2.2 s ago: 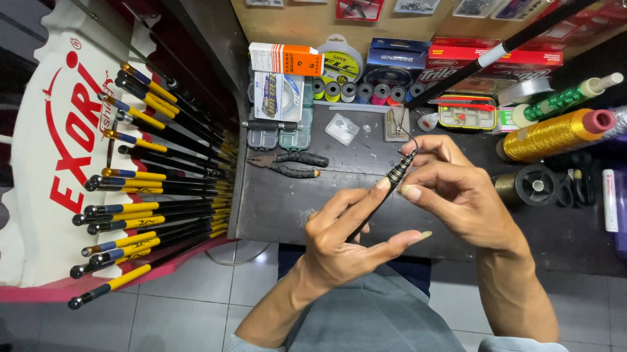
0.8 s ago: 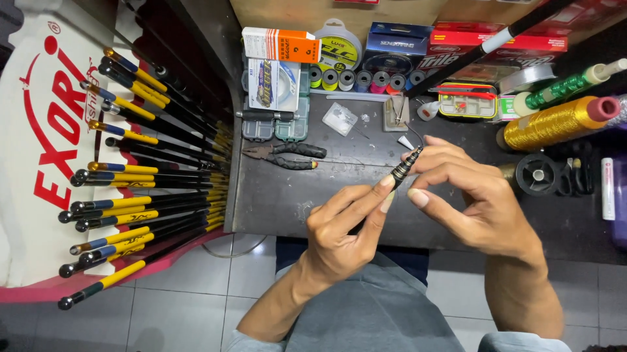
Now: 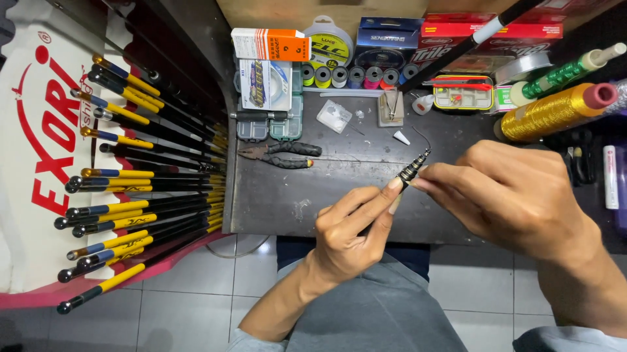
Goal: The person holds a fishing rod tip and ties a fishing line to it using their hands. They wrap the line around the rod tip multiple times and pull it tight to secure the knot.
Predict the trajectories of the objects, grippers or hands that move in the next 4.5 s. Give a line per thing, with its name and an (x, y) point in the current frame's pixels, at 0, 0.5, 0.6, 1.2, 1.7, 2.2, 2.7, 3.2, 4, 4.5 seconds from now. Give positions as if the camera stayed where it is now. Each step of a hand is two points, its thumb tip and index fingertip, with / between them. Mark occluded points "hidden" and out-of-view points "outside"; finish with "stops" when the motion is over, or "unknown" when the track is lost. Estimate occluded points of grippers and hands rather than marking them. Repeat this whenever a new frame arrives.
black telescopic fishing rod: (403, 182) (403, 185) (403, 186) (382, 204) (384, 204) (383, 203) (398, 187) (389, 183) (391, 181) (390, 188)
right hand: (421, 180)/(434, 173) (421, 174)/(435, 170) (420, 171)/(433, 169) (416, 164)/(424, 174) (417, 163)/(435, 179) (403, 168)/(423, 169) (426, 170)/(446, 137) (423, 214)/(396, 185) (443, 210)/(441, 210) (458, 209)/(454, 209)

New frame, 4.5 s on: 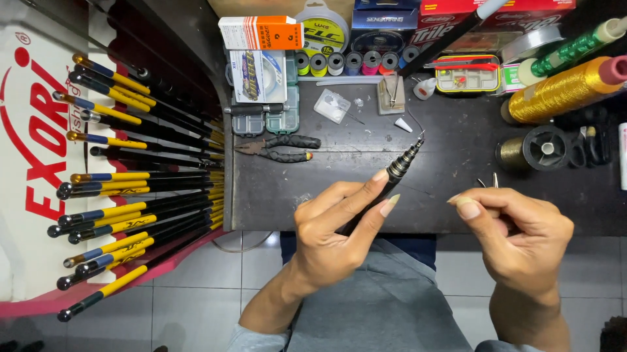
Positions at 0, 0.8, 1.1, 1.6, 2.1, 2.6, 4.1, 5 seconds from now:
black telescopic fishing rod: (388, 183) (386, 189) (395, 189) (395, 195) (385, 194) (390, 194) (389, 202) (388, 207)
left hand: (388, 201)/(381, 176) (399, 213)/(379, 198) (392, 208)/(399, 192) (394, 216)/(390, 209) (400, 218)/(381, 199) (402, 215)/(386, 203) (403, 223)/(391, 199) (370, 189)/(412, 198)
right hand: (462, 200)/(458, 200) (471, 200)/(468, 199) (466, 203)/(463, 200) (468, 203)/(464, 202) (478, 200)/(475, 199) (471, 201)/(467, 201) (476, 203)/(472, 203) (474, 208)/(470, 207)

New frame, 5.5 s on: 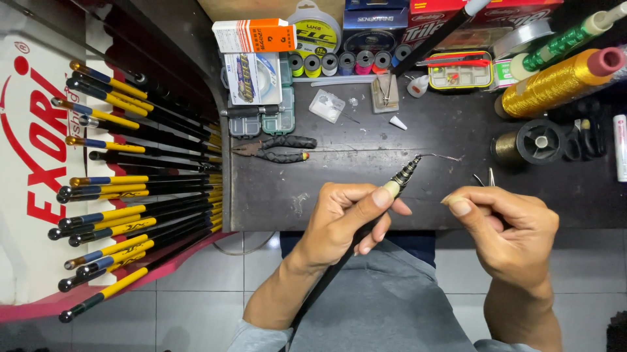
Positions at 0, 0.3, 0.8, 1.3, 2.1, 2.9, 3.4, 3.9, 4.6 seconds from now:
black telescopic fishing rod: (389, 198) (393, 204) (370, 203) (363, 202) (352, 194) (356, 193) (335, 186) (238, 180) (260, 188)
thin fishing line: hidden hidden hidden (404, 186) (401, 179) (437, 169) (463, 161) (438, 164) (470, 167)
left hand: (388, 193)/(409, 213) (388, 191)/(408, 221) (375, 186)/(393, 206) (369, 191)/(384, 207) (359, 188)/(373, 200) (360, 187)/(374, 199) (339, 173)/(354, 180) (235, 164)/(261, 171) (255, 177)/(281, 185)
right hand: (456, 198)/(450, 203) (452, 198)/(448, 204) (459, 182)/(468, 154) (432, 190)/(433, 190) (447, 177)/(444, 181) (553, 95)/(561, 100) unknown

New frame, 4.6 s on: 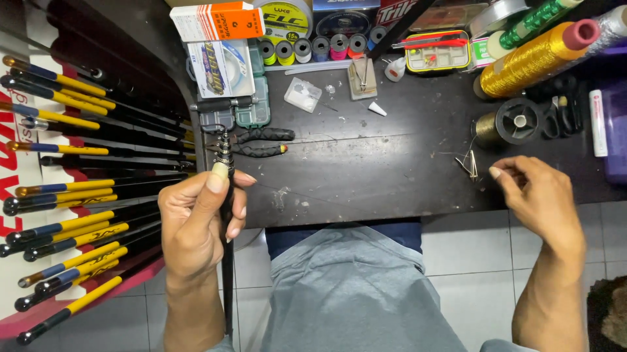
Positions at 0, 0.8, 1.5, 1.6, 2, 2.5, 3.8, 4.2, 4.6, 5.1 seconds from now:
black telescopic fishing rod: (226, 188) (238, 185) (237, 189) (237, 189) (241, 191) (274, 186) (315, 183) stops
thin fishing line: (446, 154) (445, 158) (441, 159) (441, 159) (437, 158) (320, 187) (363, 174) (364, 193) (367, 192) (371, 184)
metal nail clipper: (470, 165) (456, 170) (454, 170) (457, 171) (505, 175) (412, 106) (398, 106) stops
left hand: (218, 177)/(250, 183) (232, 171)/(260, 180) (232, 172)/(260, 179) (232, 172)/(259, 178) (239, 172)/(267, 180) (272, 168)/(295, 174) (314, 174)/(337, 189) (314, 173)/(338, 185) (313, 173)/(338, 192) (313, 174)/(340, 198)
right hand: (496, 172)/(498, 169) (487, 184)/(469, 179) (466, 182)/(478, 165) (472, 182)/(484, 164) (528, 178)/(528, 161) (426, 112)/(431, 108) (406, 182)/(403, 188) (410, 216)/(410, 207) (418, 207)/(417, 201) (416, 191)/(414, 186)

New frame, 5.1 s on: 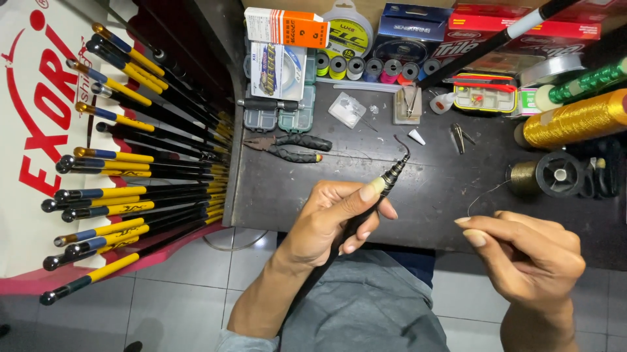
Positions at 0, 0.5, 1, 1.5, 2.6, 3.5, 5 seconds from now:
black telescopic fishing rod: (375, 198) (368, 198) (366, 195) (372, 197) (386, 196) (393, 200) (402, 198)
thin fishing line: (426, 208) (440, 217) (440, 209) (438, 208) (445, 211) (452, 214) (444, 202)
left hand: (375, 188)/(393, 216) (363, 185)/(393, 209) (385, 217)/(354, 203) (390, 222)/(369, 197) (399, 212)/(380, 206) (393, 214)/(390, 215) (400, 209)/(398, 194)
right hand: (469, 224)/(466, 219) (522, 247)/(517, 242) (505, 229)/(509, 225) (501, 229)/(505, 225) (513, 236)/(521, 238) (509, 229)/(513, 229) (483, 208)/(485, 210)

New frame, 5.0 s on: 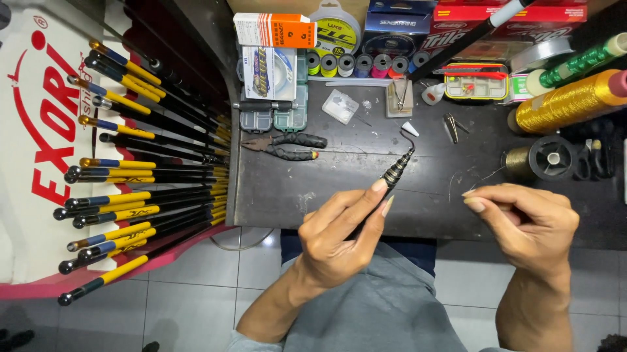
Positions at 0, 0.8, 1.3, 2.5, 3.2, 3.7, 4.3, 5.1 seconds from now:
black telescopic fishing rod: (385, 189) (378, 192) (381, 194) (395, 193) (394, 197) (384, 201) (382, 200) (395, 204)
thin fishing line: (429, 191) hidden hidden hidden hidden (413, 203) hidden hidden
left hand: (385, 200)/(381, 186) (378, 205)/(372, 188) (379, 205)/(376, 191) (390, 201)/(397, 191) (393, 208)/(394, 192) (390, 220)/(382, 191) (401, 223)/(375, 201) (410, 226)/(390, 212)
right hand: (471, 195)/(473, 196) (403, 187)/(384, 173) (390, 192)/(386, 190) (437, 188)/(432, 179) (450, 214)/(474, 144) (473, 209)/(486, 145) (483, 207)/(493, 144) (478, 208)/(488, 148)

